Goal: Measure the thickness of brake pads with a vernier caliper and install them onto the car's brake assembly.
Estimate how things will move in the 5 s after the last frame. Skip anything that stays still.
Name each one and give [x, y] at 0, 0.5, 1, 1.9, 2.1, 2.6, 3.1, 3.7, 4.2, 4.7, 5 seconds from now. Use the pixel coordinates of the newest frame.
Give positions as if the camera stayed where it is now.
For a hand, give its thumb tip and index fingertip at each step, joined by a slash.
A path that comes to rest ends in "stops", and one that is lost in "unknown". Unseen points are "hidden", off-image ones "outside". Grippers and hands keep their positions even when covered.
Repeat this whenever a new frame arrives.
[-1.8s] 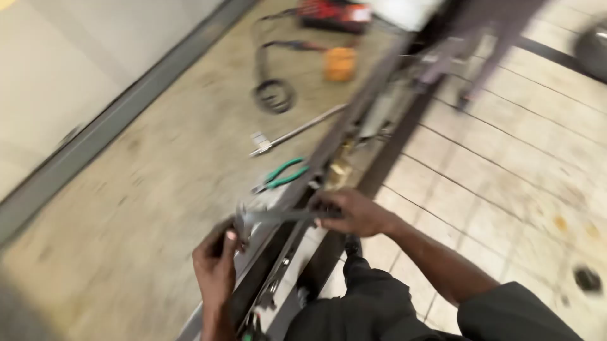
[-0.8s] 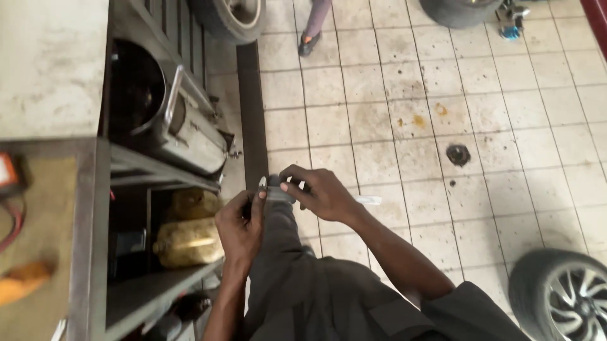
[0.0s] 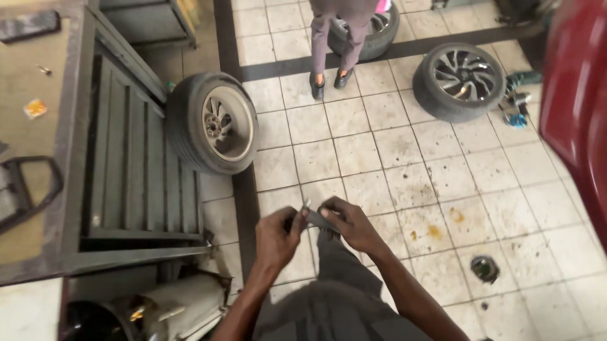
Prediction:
steel vernier caliper: [337, 230] [292, 96] [263, 4] outside outside outside outside outside outside outside outside
left hand: [306, 210]/[300, 219] [256, 87]/[255, 98] outside outside outside outside outside outside outside outside outside
right hand: [323, 212]/[319, 213] [270, 89]/[275, 96] [251, 1]/[253, 9] outside outside outside outside outside outside outside outside

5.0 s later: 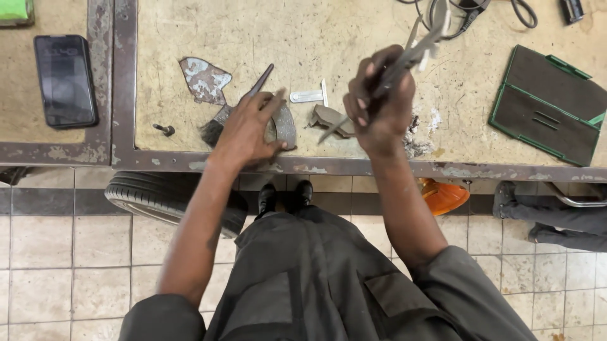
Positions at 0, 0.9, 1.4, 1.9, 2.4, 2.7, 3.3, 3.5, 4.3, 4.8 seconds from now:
steel vernier caliper: [394, 74] [491, 100] [476, 94] [471, 81] [471, 84] [468, 83] [458, 80] [456, 78] [464, 76] [463, 75]
worn grey brake pad: [284, 126] [303, 150] [302, 152] [305, 153] [305, 152] [304, 153] [303, 151] [302, 151] [307, 149] [310, 152]
left hand: [285, 150]/[282, 91] [299, 146]/[307, 143] [299, 151]/[308, 128] [299, 146]/[311, 124] [271, 143]/[310, 120] [269, 144]/[310, 118] [262, 142]/[310, 116] [260, 142]/[309, 115] [263, 138]/[309, 113] [267, 142]/[310, 118]
right hand: [405, 72]/[373, 76] [555, 100]/[458, 104] [567, 98]/[450, 95] [560, 71]/[431, 87] [548, 87]/[412, 87] [542, 93]/[409, 91] [553, 100]/[405, 88] [547, 98]/[399, 92] [563, 88]/[400, 94] [561, 86]/[394, 103]

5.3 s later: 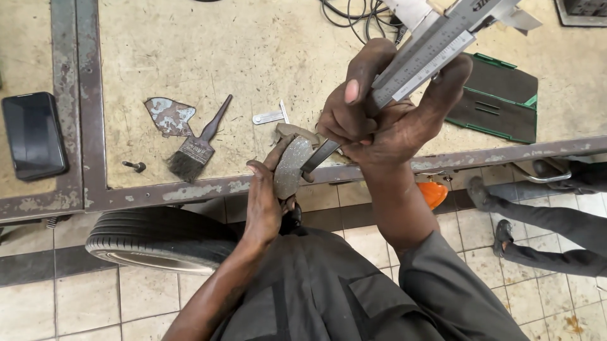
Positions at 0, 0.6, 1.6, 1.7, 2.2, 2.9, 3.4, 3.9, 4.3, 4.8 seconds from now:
steel vernier caliper: [399, 81] [392, 79] [432, 43] [440, 40] [365, 149] [392, 196] [392, 187] [387, 188] [379, 190] [333, 213]
worn grey brake pad: [290, 167] [289, 167] [284, 162] [283, 161] [245, 155] [241, 166] [234, 160] stops
left hand: [249, 162]/[289, 138] [249, 163]/[289, 136] [247, 156]/[283, 133] [247, 154]/[284, 131] [268, 162]/[243, 136] [258, 170]/[242, 151] [260, 172]/[259, 168] [312, 223]/[306, 222] [307, 224]/[301, 224] [279, 224]/[249, 199]
right hand: [477, 74]/[356, 105] [471, 75]/[349, 100] [466, 64]/[342, 91] [472, 59]/[346, 96] [362, 103]/[320, 130] [337, 205]/[323, 194] [335, 212]/[326, 199] [331, 208]/[324, 195] [330, 195]/[332, 189] [291, 201]/[283, 191]

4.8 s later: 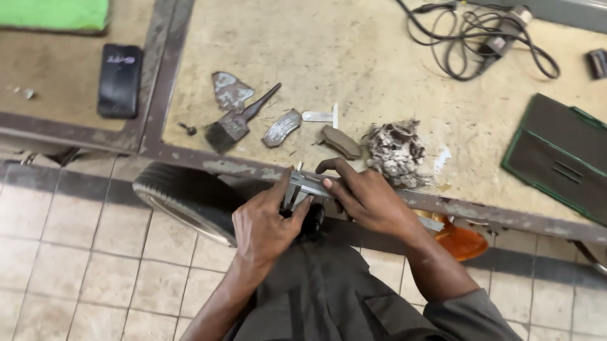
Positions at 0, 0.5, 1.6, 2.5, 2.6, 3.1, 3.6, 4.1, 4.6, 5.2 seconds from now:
steel vernier caliper: [360, 200] [310, 179] hidden outside stops
worn grey brake pad: [282, 128] [282, 128] [282, 128] [285, 131] [284, 126] [276, 126] [250, 159] [196, 212] outside [63, 324]
worn brake pad with dark round mark: [341, 143] [341, 143] [341, 143] [353, 122] [349, 114] [312, 115] [312, 111] [197, 208] [120, 309] [57, 329]
left hand: [310, 199]/[290, 167] [247, 198]/[222, 176] [237, 163]/[222, 155] [283, 124]/[273, 120] [283, 122]/[269, 110] [282, 129]/[252, 101] [244, 138]/[241, 135] [134, 257]/[146, 215] outside outside
right hand: [327, 180]/[323, 169] [266, 194]/[262, 165] unknown

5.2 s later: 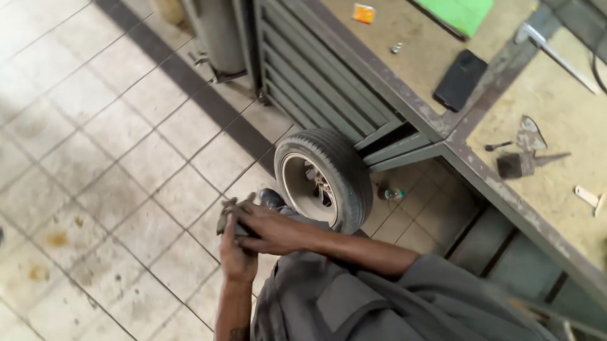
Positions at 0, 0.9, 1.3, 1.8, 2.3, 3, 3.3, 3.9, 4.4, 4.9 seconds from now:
worn grey brake pad: [232, 220] [185, 178] [179, 172] [154, 196] [151, 203] [148, 204] [151, 203] [147, 201] [163, 192] [145, 200]
worn brake pad with dark round mark: [239, 223] [181, 171] [171, 170] [145, 196] [142, 203] [138, 203] [142, 203] [141, 199] [153, 193] [132, 200]
small orange grease sachet: [363, 13] [385, 16] [231, 164] [185, 179] [177, 184] [166, 185] [169, 185] [260, 102] [325, 41] [325, 41]
left hand: [230, 217]/[237, 199] [199, 171]/[189, 166] [214, 170]/[192, 160] [189, 188]/[167, 186] [186, 191]/[170, 189] [184, 190]/[166, 188] [187, 188]/[167, 189] [175, 185]/[159, 188] [177, 175]/[165, 178] [162, 185]/[146, 185]
right hand: [238, 246]/[228, 214] [381, 20]/[383, 20] [241, 151]/[236, 149] [200, 193]/[201, 188] [198, 194]/[199, 190] [196, 196]/[196, 184] [200, 194]/[197, 184] [283, 115]/[287, 104] [330, 70]/[329, 69] [180, 215]/[156, 190]

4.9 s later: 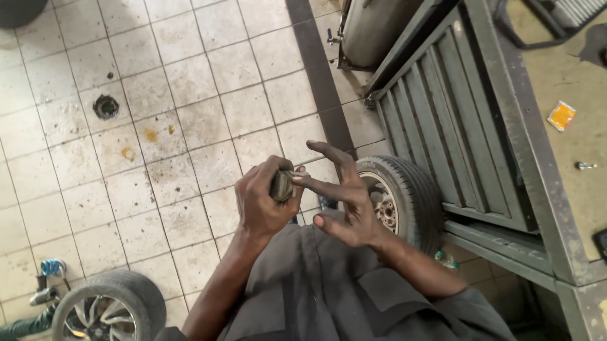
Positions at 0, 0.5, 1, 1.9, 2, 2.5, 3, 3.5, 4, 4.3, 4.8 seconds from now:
worn grey brake pad: [284, 186] [279, 188] [283, 188] [279, 181] [262, 170] [204, 135] [208, 136] [214, 139] [212, 144] [215, 142] [210, 144]
worn brake pad with dark round mark: [278, 186] [273, 189] [278, 189] [273, 182] [256, 172] [202, 131] [207, 132] [212, 136] [211, 141] [214, 139] [209, 140]
left hand: [301, 176]/[289, 170] [299, 179]/[285, 172] [298, 178]/[286, 172] [283, 171]/[274, 166] [277, 159]/[266, 154] [156, 115]/[177, 121] [164, 116]/[183, 126] [169, 117]/[187, 127] [164, 121]/[182, 132] stops
right hand: [315, 223]/[299, 184] [316, 231]/[298, 198] [322, 221]/[299, 185] [295, 240]/[277, 199] [306, 241]/[284, 203] [263, 202]/[252, 133] [248, 207]/[236, 141] [247, 210]/[238, 138] [258, 221]/[241, 157] [263, 201]/[252, 137] [259, 213]/[247, 147]

